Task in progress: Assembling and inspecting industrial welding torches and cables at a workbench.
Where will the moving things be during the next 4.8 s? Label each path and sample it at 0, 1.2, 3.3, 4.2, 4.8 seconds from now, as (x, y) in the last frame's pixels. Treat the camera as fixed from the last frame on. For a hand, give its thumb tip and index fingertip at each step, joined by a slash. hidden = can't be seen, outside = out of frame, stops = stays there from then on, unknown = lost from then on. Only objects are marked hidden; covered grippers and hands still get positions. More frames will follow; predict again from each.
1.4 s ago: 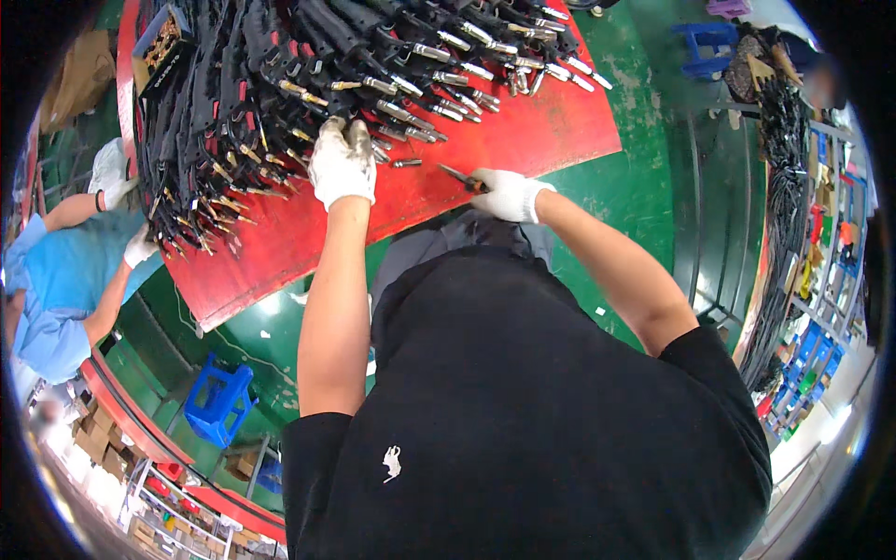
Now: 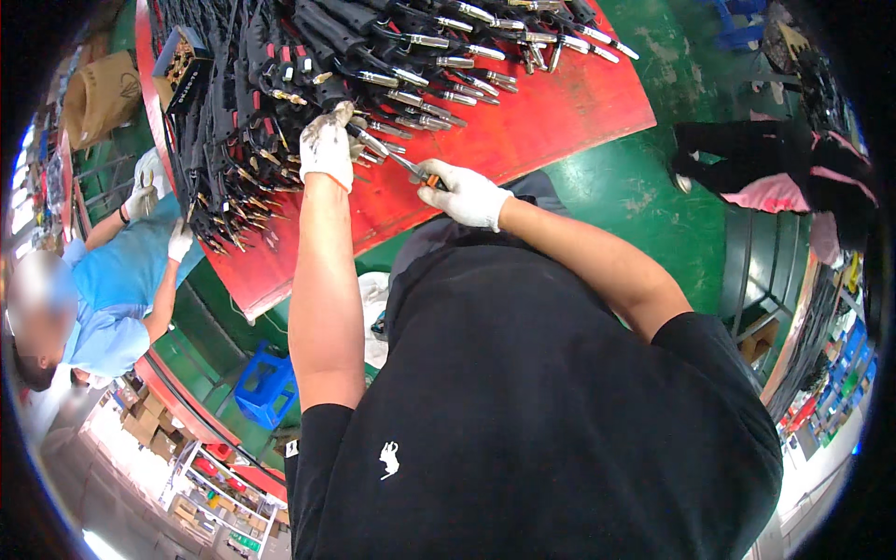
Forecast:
orange-handled needle-nose pliers: (421, 175) (521, 167) (409, 150) (520, 168) (509, 172)
silver torch nozzle: (372, 143) (483, 136) hidden hidden hidden
black welding torch with cable: hidden hidden (332, 115) (314, 106) hidden
left hand: (348, 99)/(360, 117) (321, 100)/(305, 123) (322, 104)/(342, 94) (344, 99)/(344, 109) (362, 187)/(366, 184)
right hand: (424, 193)/(420, 176) (530, 186)/(530, 171) (410, 170)/(413, 164) (512, 182)/(518, 179) (519, 192)/(517, 177)

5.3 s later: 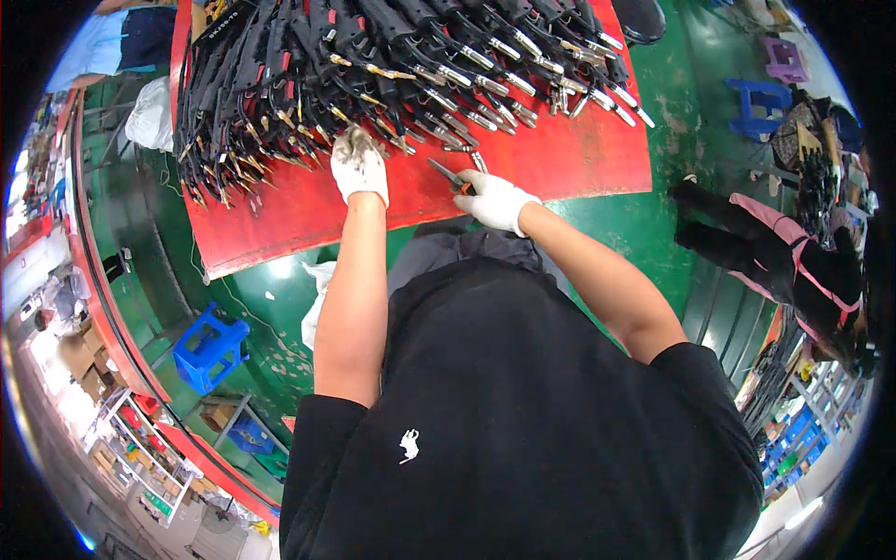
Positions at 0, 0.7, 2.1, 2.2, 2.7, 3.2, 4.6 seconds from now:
orange-handled needle-nose pliers: (456, 181) (446, 173) (484, 207) (524, 200) (516, 209) (424, 180) (402, 172)
silver torch nozzle: hidden hidden (439, 178) (493, 161) (498, 171) stops
black welding torch with cable: (356, 123) (364, 106) (344, 109) (342, 110) hidden hidden hidden
left hand: (361, 129)/(368, 127) (362, 97)/(375, 107) (347, 91)/(370, 90) (345, 97)/(360, 97) (342, 158)/(348, 166) (349, 139)/(356, 139) (346, 133)/(367, 137)
right hand: (461, 200)/(464, 185) (449, 193)/(452, 184) (485, 217)/(488, 214) (520, 216)/(524, 207) (522, 230)/(522, 217) (428, 199)/(431, 192) (408, 186)/(411, 176)

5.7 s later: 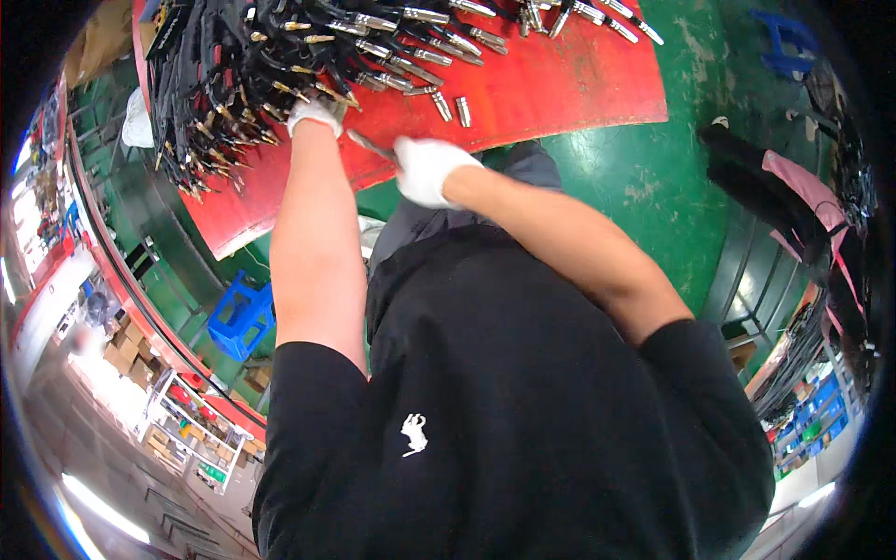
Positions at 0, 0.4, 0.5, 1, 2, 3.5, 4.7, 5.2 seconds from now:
orange-handled needle-nose pliers: (392, 157) (472, 140) (463, 138) (447, 115) (406, 108) (501, 131) (421, 72) (395, 63)
silver torch nozzle: (360, 139) (443, 113) (425, 119) (417, 120) stops
silver torch nozzle: hidden hidden hidden (377, 85) (371, 79) (467, 90) hidden hidden
left hand: (340, 109)/(326, 99) (321, 109)/(323, 109) (322, 116)/(330, 122) (331, 93)/(345, 93) (369, 69)/(359, 60) (429, 102)/(407, 83) (282, 75)/(293, 72) (260, 83)/(272, 79)
right hand: (411, 172)/(416, 162) (470, 163)/(473, 154) (471, 161)/(472, 151) (452, 142)/(457, 124) (417, 134)/(430, 113) (502, 153)/(507, 136) (417, 95)/(426, 78) (399, 75)/(405, 57)

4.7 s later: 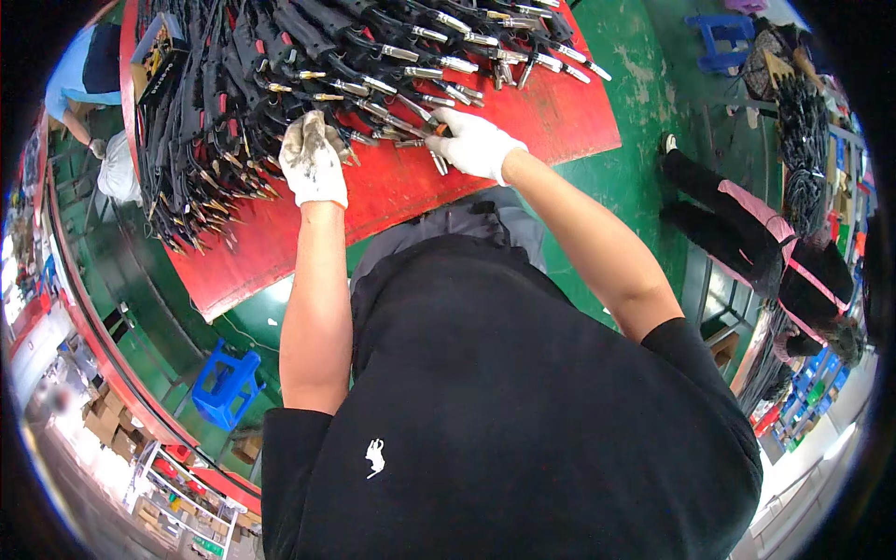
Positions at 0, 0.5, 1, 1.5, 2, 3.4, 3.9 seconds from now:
orange-handled needle-nose pliers: (434, 125) (412, 116) (412, 116) (413, 109) (414, 107) (323, 119) (359, 116)
black welding torch with cable: hidden hidden hidden (291, 76) (278, 83) (280, 61) (287, 56)
left hand: (316, 115)/(324, 114) (294, 120)/(303, 118) (292, 95)/(305, 96) (330, 92)/(322, 88) (310, 86)/(304, 92) (302, 66)/(305, 79) (300, 67)/(307, 69)
right hand: (432, 144)/(436, 131) (417, 126)/(419, 112) (413, 125)/(418, 110) (419, 120)/(418, 100) (426, 116)/(425, 99) (339, 135)/(342, 116) (340, 138)/(348, 141)

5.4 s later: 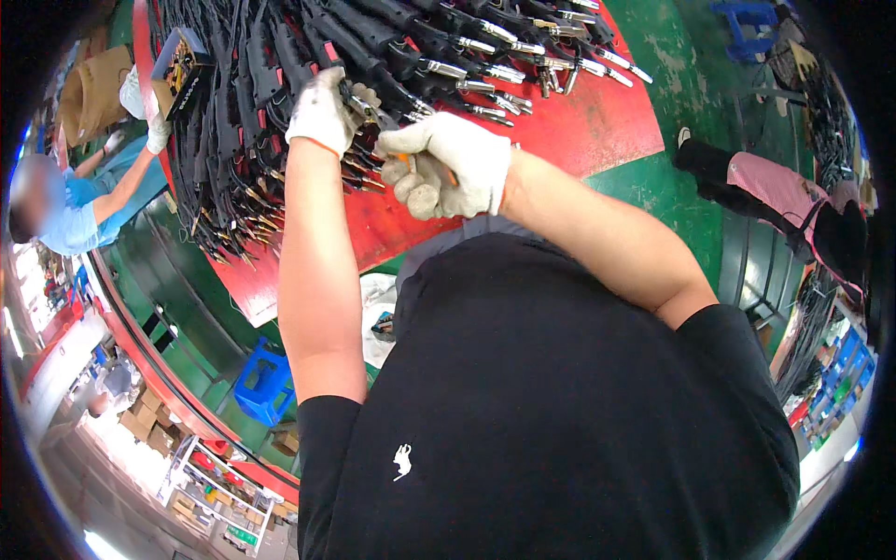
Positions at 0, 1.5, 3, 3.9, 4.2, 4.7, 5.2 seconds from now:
orange-handled needle-nose pliers: (396, 134) (537, 132) (591, 199) (628, 189) (645, 195) (621, 188) (628, 190)
silver torch nozzle: (360, 105) (510, 94) (520, 135) stops
handful of silver nozzles: hidden hidden (486, 158) (497, 127) (517, 127) (485, 138) (492, 136)
black welding torch with cable: (322, 67) (272, 67) hidden hidden hidden hidden hidden
left hand: (341, 70)/(353, 80) (285, 51)/(287, 92) (523, 164)/(456, 149) (522, 149)/(490, 118) (536, 132)/(511, 124) (503, 142)/(477, 134) (498, 136)/(484, 132)
right hand: (385, 140)/(393, 154) (531, 185)/(535, 189) (592, 216)/(592, 206) (632, 207)/(631, 195) (645, 209)/(647, 204) (623, 206)/(623, 193) (629, 208)/(629, 196)

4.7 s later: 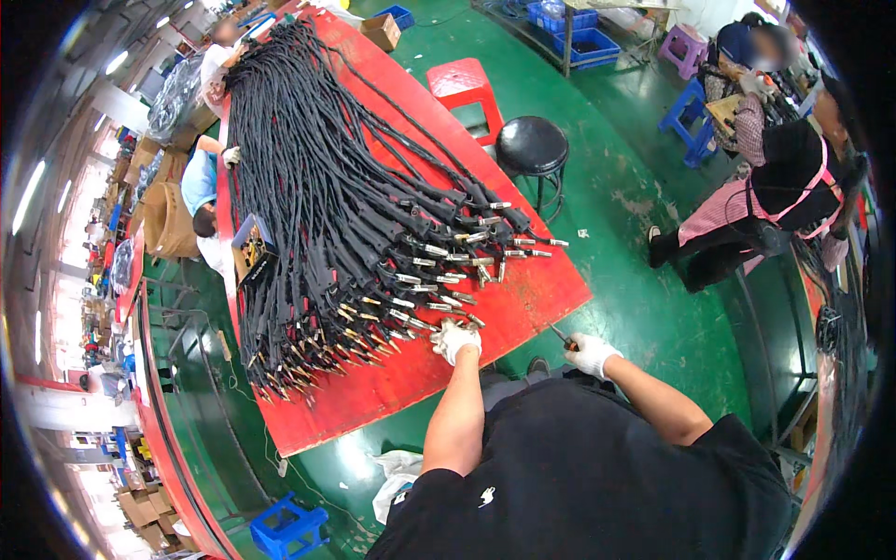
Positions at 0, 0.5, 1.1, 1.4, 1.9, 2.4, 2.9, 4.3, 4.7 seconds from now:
orange-handled needle-nose pliers: (568, 342) (576, 341) (570, 343) (569, 345) (571, 336) (531, 325) (558, 337) (597, 351) (604, 347)
handful of silver nozzles: (456, 326) (467, 324) (457, 330) (453, 339) (435, 365) (402, 529) (403, 495) hidden hidden
left hand: (475, 328)/(456, 324) (477, 324)/(466, 322) (451, 324)/(451, 327) (447, 330)/(447, 336) (437, 357)/(441, 362) (409, 514)/(403, 514) (423, 395)/(416, 392) (464, 336)/(454, 330) (484, 320)/(465, 316)
right hand: (571, 355)/(574, 345) (577, 355)/(582, 346) (572, 358)/(576, 348) (571, 359)/(576, 351) (572, 347)/(575, 339) (540, 334)/(542, 328) (560, 350)/(564, 341) (594, 362)/(598, 355) (600, 361)/(604, 355)

